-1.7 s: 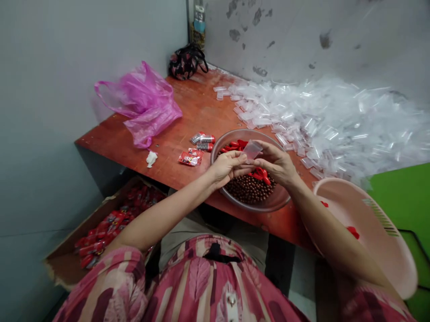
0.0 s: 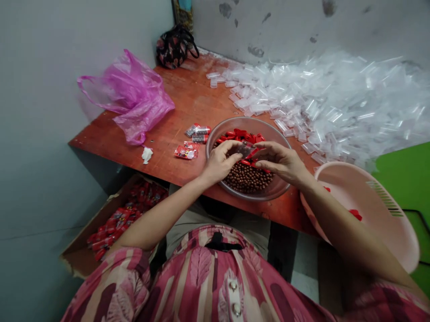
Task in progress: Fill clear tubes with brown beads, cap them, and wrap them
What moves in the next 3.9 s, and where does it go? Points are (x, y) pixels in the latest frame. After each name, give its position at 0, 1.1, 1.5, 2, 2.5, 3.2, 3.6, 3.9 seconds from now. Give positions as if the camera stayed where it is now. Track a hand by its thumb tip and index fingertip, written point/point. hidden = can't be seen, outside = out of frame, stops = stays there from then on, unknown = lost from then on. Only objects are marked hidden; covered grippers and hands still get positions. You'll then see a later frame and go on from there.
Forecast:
clear plastic tube: (243, 149) (240, 146) (244, 153) (246, 156) (245, 150) (247, 155) (232, 127) (201, 116)
red tube cap: hidden (254, 144) (251, 148) (252, 152) (249, 140) (255, 152) (235, 118) (206, 110)
left hand: (243, 156)/(246, 148) (241, 148)/(240, 140) (244, 155)/(250, 147) (243, 159)/(250, 153) (243, 147)/(245, 141) (242, 157)/(251, 147) (227, 129)/(230, 120) (203, 116)/(202, 109)
right hand: (256, 165)/(252, 148) (250, 144)/(247, 140) (254, 151)/(246, 142) (251, 158)/(245, 149) (270, 150)/(264, 140) (253, 148)/(246, 148) (264, 142)/(259, 137) (263, 161)/(259, 158)

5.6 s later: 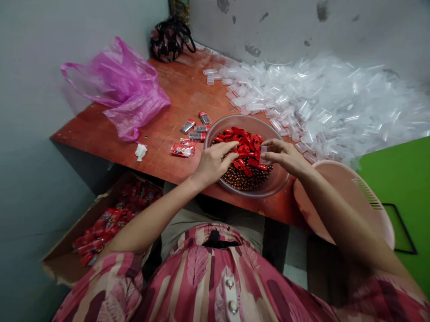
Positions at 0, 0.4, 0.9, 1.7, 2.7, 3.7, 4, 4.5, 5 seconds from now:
clear plastic tube: (265, 155) (247, 154) (238, 162) (229, 165) (239, 148) (239, 132) (239, 131) (241, 134) (242, 134)
left hand: (238, 156)/(240, 146) (248, 159)/(243, 149) (237, 151)/(232, 140) (221, 144)/(222, 142) (240, 153)/(240, 147) (239, 134)/(241, 128) (241, 134)/(242, 129) (235, 139)/(244, 130) (242, 137)/(244, 128)
right hand: (260, 155)/(260, 149) (248, 161)/(247, 154) (237, 173)/(233, 161) (227, 173)/(225, 164) (260, 157)/(258, 151) (255, 158)/(253, 158) (258, 147)/(255, 149) (249, 134)/(251, 132) (252, 134)/(252, 133)

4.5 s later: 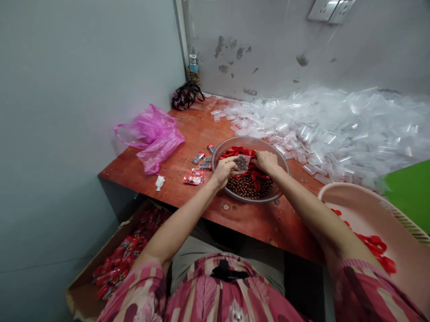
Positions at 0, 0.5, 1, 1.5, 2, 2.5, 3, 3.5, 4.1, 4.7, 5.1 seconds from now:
clear plastic tube: (242, 163) (243, 163) (244, 163) (244, 165) (243, 163) (246, 165) (246, 165) (243, 162) (245, 165) (249, 168) (245, 167)
red tube cap: hidden hidden hidden hidden hidden hidden hidden hidden (255, 166) (263, 163) (253, 165)
left hand: (238, 167)/(245, 158) (244, 165)/(245, 157) (243, 164)/(246, 157) (244, 160)/(247, 159) (247, 168)/(246, 158) (247, 171)/(250, 161) (248, 171)/(251, 162) (246, 166)/(247, 158) (247, 167)/(248, 159) (249, 170)/(252, 164) (246, 168)/(250, 163)
right hand: (253, 159)/(255, 157) (256, 159)/(256, 158) (254, 159)/(254, 159) (260, 158)/(256, 153) (245, 186)/(240, 185) (255, 156)/(251, 152) (251, 155)/(247, 152) (266, 154)/(262, 152) (255, 173)/(255, 170) (265, 163)/(263, 156) (250, 170)/(249, 161)

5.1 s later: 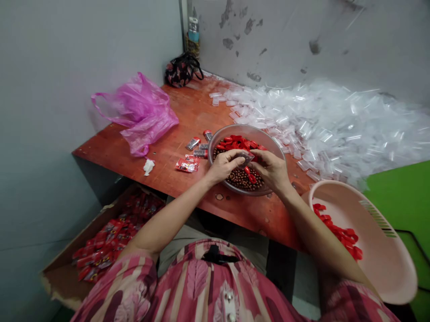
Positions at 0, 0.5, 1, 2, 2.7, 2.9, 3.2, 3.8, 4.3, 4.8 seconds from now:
clear plastic tube: (245, 158) (246, 159) (245, 162) (245, 158) (246, 165) (245, 164) (244, 154) (200, 137) (189, 145) (189, 145)
red tube cap: (253, 157) (252, 159) (252, 157) (252, 153) (254, 162) (252, 161) (249, 147) (211, 142) (188, 139) (188, 139)
left hand: (247, 159)/(250, 155) (247, 161)/(251, 157) (248, 164)/(253, 158) (246, 158)/(249, 151) (248, 165)/(252, 159) (245, 163)/(249, 158) (243, 152)/(246, 145) (206, 136)/(205, 128) (234, 157)/(236, 150) (235, 159)/(238, 152)
right hand: (249, 162)/(249, 153) (251, 167)/(251, 155) (257, 162)/(253, 153) (259, 161)/(256, 148) (256, 160)/(248, 160) (252, 158)/(247, 159) (259, 145)/(248, 150) (240, 168)/(235, 165) (302, 158)/(300, 156) (300, 160)/(299, 152)

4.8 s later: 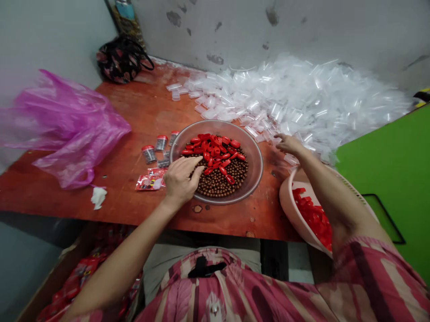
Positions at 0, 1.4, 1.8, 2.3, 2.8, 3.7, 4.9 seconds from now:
clear plastic tube: hidden (218, 179) (204, 173) (214, 165) (205, 162) (209, 167) (213, 162)
left hand: (202, 167)/(205, 158) (192, 167)/(197, 161) (188, 165)/(194, 156) (214, 173)/(215, 159) (208, 171)/(207, 160) (215, 175)/(216, 164) (215, 168)/(214, 156)
right hand: (276, 147)/(274, 138) (221, 181)/(219, 179) (204, 182)/(202, 171) (218, 173)/(214, 163) (215, 189)/(212, 191) (216, 161)/(208, 156) (230, 179)/(231, 181)

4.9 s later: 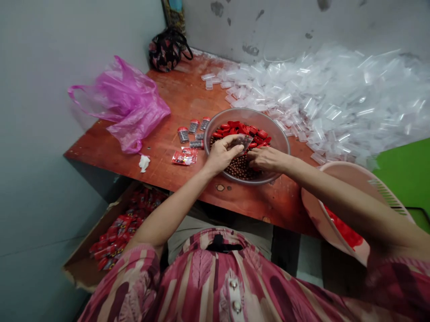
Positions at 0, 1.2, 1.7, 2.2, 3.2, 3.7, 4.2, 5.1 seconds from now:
clear plastic tube: (245, 143) (246, 148) (244, 145) (242, 147) (237, 141) (243, 147) (242, 149) (196, 127)
red tube cap: hidden (255, 149) (257, 139) (248, 144) (243, 133) (251, 144) (247, 143) (199, 120)
left hand: (246, 148)/(246, 138) (246, 151)/(251, 142) (246, 149)/(251, 141) (245, 150)/(250, 143) (239, 139)/(242, 131) (244, 149)/(249, 140) (243, 145)/(247, 138) (231, 139)/(233, 129)
right hand: (254, 165)/(254, 169) (262, 155)/(248, 145) (260, 143)/(256, 130) (255, 150)/(246, 140) (255, 140)/(253, 123) (256, 140)/(248, 141) (247, 136)/(241, 143) (293, 133)/(290, 134)

